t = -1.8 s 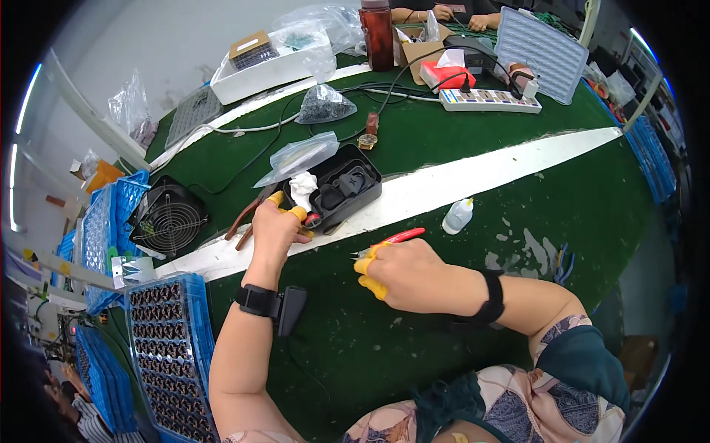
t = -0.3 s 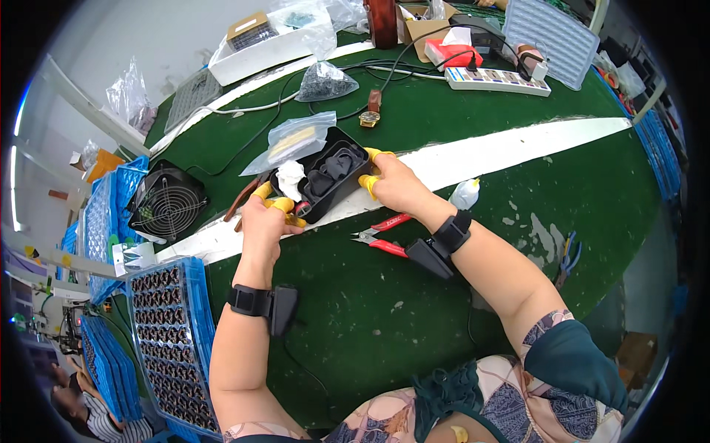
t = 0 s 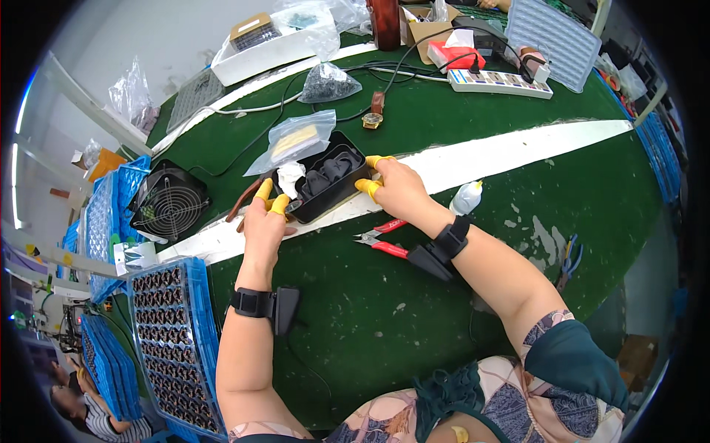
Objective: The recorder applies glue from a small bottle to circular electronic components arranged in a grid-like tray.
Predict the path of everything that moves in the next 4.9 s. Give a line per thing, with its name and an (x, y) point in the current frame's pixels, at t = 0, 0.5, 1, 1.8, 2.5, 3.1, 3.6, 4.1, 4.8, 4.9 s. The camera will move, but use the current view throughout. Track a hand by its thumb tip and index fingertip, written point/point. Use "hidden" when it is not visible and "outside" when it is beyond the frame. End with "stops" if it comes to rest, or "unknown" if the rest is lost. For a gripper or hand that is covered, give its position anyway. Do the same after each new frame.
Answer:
black rectangular box: (324, 178) (318, 181) (308, 188) stops
clear bag with yellow notebook: (293, 141) (293, 141) (293, 141) (275, 130) (263, 119) (297, 128) (304, 131) (299, 132) (294, 127) (294, 127)
wristwatch with brown strap: (373, 119) (373, 119) (373, 119) (373, 119) (373, 119) (373, 119) (373, 119) (363, 118) (347, 118) (317, 137)
left hand: (285, 200)/(271, 182) (283, 203)/(283, 186) (243, 193)/(240, 177) (250, 141)/(237, 125) (271, 166)/(261, 141) (283, 177)/(275, 161) (282, 181)/(271, 160) (288, 182)/(284, 168) (273, 178)/(260, 162) (265, 166)/(250, 154)
right hand: (362, 184)/(371, 168) (365, 182)/(375, 174) (380, 175)/(379, 153) (333, 130)/(339, 110) (305, 123)/(294, 106) (337, 135)/(340, 123) (339, 144)/(341, 129) (379, 122)/(381, 105) (366, 129)/(371, 100) (345, 146)/(349, 111)

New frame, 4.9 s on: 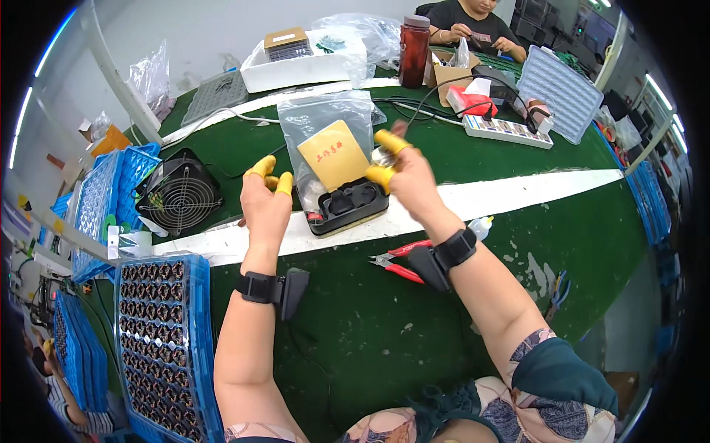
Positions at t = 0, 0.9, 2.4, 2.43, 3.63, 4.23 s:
wristwatch with brown strap: (385, 155) (369, 202) (367, 168) (366, 168) (324, 179) (330, 189)
left hand: (292, 177)/(279, 162) (338, 178)/(336, 160) (369, 205)/(361, 188) (371, 205)/(363, 189) (328, 216)/(329, 207) (302, 216)/(302, 206)
right hand: (371, 171)/(379, 139) (347, 232)/(338, 191) (371, 181)/(365, 160) (370, 181)/(364, 160) (339, 184)/(340, 169) (387, 200)/(380, 184)

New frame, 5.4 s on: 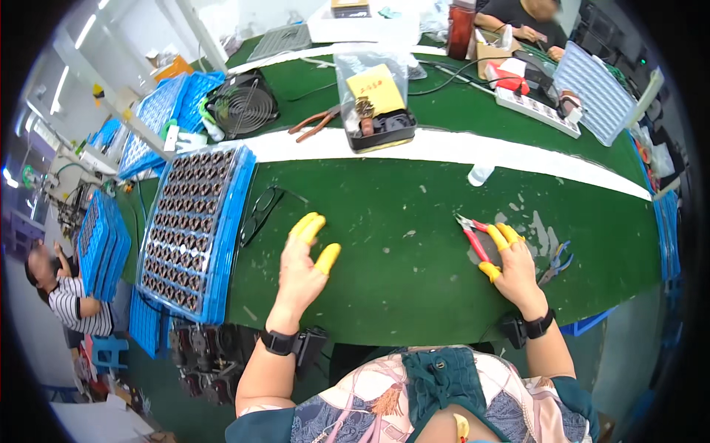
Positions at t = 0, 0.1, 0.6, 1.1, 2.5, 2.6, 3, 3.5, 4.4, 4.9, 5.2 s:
red-handled cutters: (477, 235) (501, 237) (537, 231) (527, 253) stops
blue-handled pliers: (556, 265) (556, 265) (556, 265) (548, 274) (567, 253) stops
left hand: (332, 248)/(317, 218) (352, 222)/(335, 193) (322, 232)/(319, 207) (345, 356)/(360, 336) (296, 345)/(294, 340) (291, 343)/(290, 338) (306, 384)/(306, 378) (329, 372)/(328, 366) (299, 379)/(296, 375) (271, 245)/(255, 222) (260, 245)/(254, 237)
right hand: (486, 266)/(494, 228) (505, 266)/(517, 231) (531, 254)/(544, 229) (542, 290)/(566, 255) (478, 191)/(496, 164) (478, 193)/(496, 167) (521, 229)/(535, 198) (470, 437)/(462, 439) (503, 363)/(497, 362) (405, 242)/(390, 222) (390, 230)/(379, 217)

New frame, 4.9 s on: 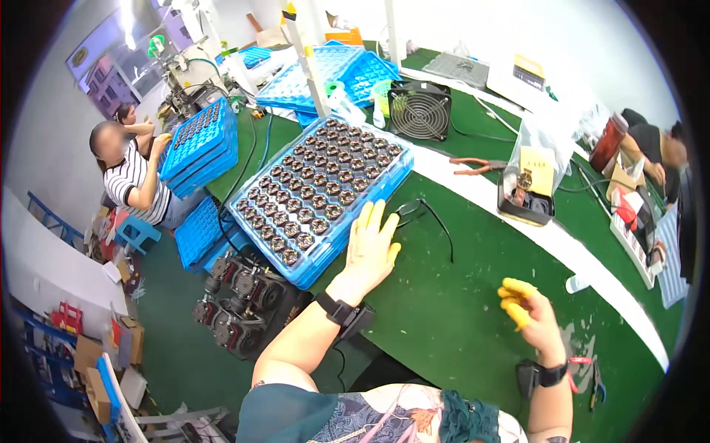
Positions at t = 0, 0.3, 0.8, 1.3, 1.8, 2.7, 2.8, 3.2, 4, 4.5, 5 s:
black-framed eyeglasses: (407, 213) (396, 216) (460, 328) (457, 327) (441, 345) (412, 373) (412, 371) (418, 366) (541, 441) outside hidden
left hand: (397, 246)/(397, 218) (386, 239)/(388, 230) (446, 311)/(453, 304) (418, 290)/(430, 285) (328, 361)/(332, 316) outside/(251, 394) outside/(253, 392) (260, 429)/(261, 387) outside outside/(319, 442) outside
right hand: (509, 307)/(506, 284) (495, 290)/(493, 274) (484, 316)/(482, 290) (490, 329)/(484, 317) (541, 359)/(531, 331) (576, 341)/(549, 334) (574, 338)/(554, 328) (562, 350)/(562, 316) unknown

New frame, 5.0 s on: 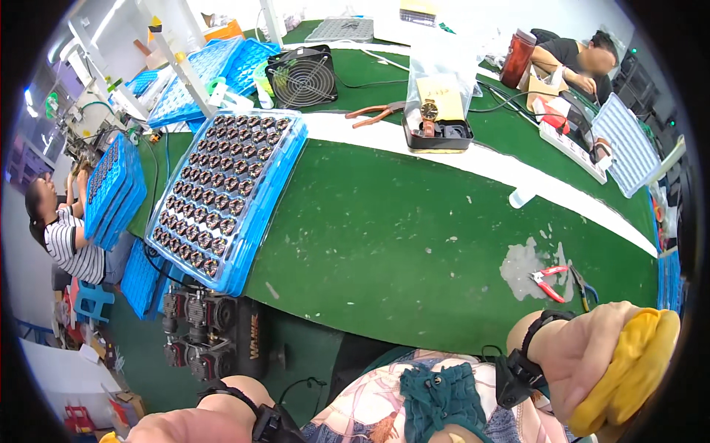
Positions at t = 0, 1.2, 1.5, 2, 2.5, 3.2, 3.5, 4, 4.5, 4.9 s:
left hand: outside (274, 132)/(289, 117) (414, 184)/(409, 166) (480, 302)/(473, 296) (496, 370)/(493, 357) (490, 380)/(482, 371) (498, 401)/(491, 390) (497, 394)/(495, 386) (433, 320)/(445, 289) (265, 248)/(291, 243)

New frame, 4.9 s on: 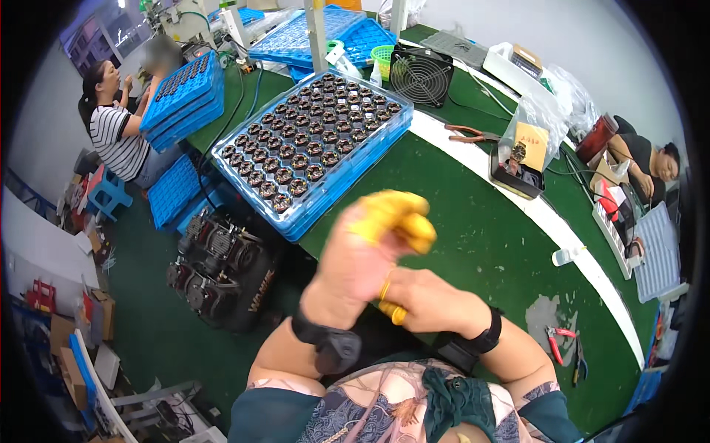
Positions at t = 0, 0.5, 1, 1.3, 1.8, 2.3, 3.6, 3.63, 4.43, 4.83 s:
stack of blue trays with circular components: (311, 146) (311, 146) (318, 132) (315, 135) (314, 135) (327, 139) (373, 185) (378, 184) (392, 184) (387, 195)
left hand: (384, 199)/(409, 204) (238, 202)/(237, 198) (248, 195)/(263, 187) (245, 202)/(260, 192) (242, 202)/(253, 191) (220, 208)/(235, 198) (236, 226)/(258, 219) (236, 222)/(260, 215) (245, 220)/(267, 211) (254, 225)/(271, 215)
right hand: (394, 306)/(373, 283) (429, 201)/(429, 182) (428, 102)/(420, 106) (403, 104)/(398, 111) (403, 116)/(404, 121) (410, 170)/(419, 174) (459, 249)/(462, 233) (460, 251)/(462, 235) (478, 240)/(481, 228) (465, 217)/(466, 207)

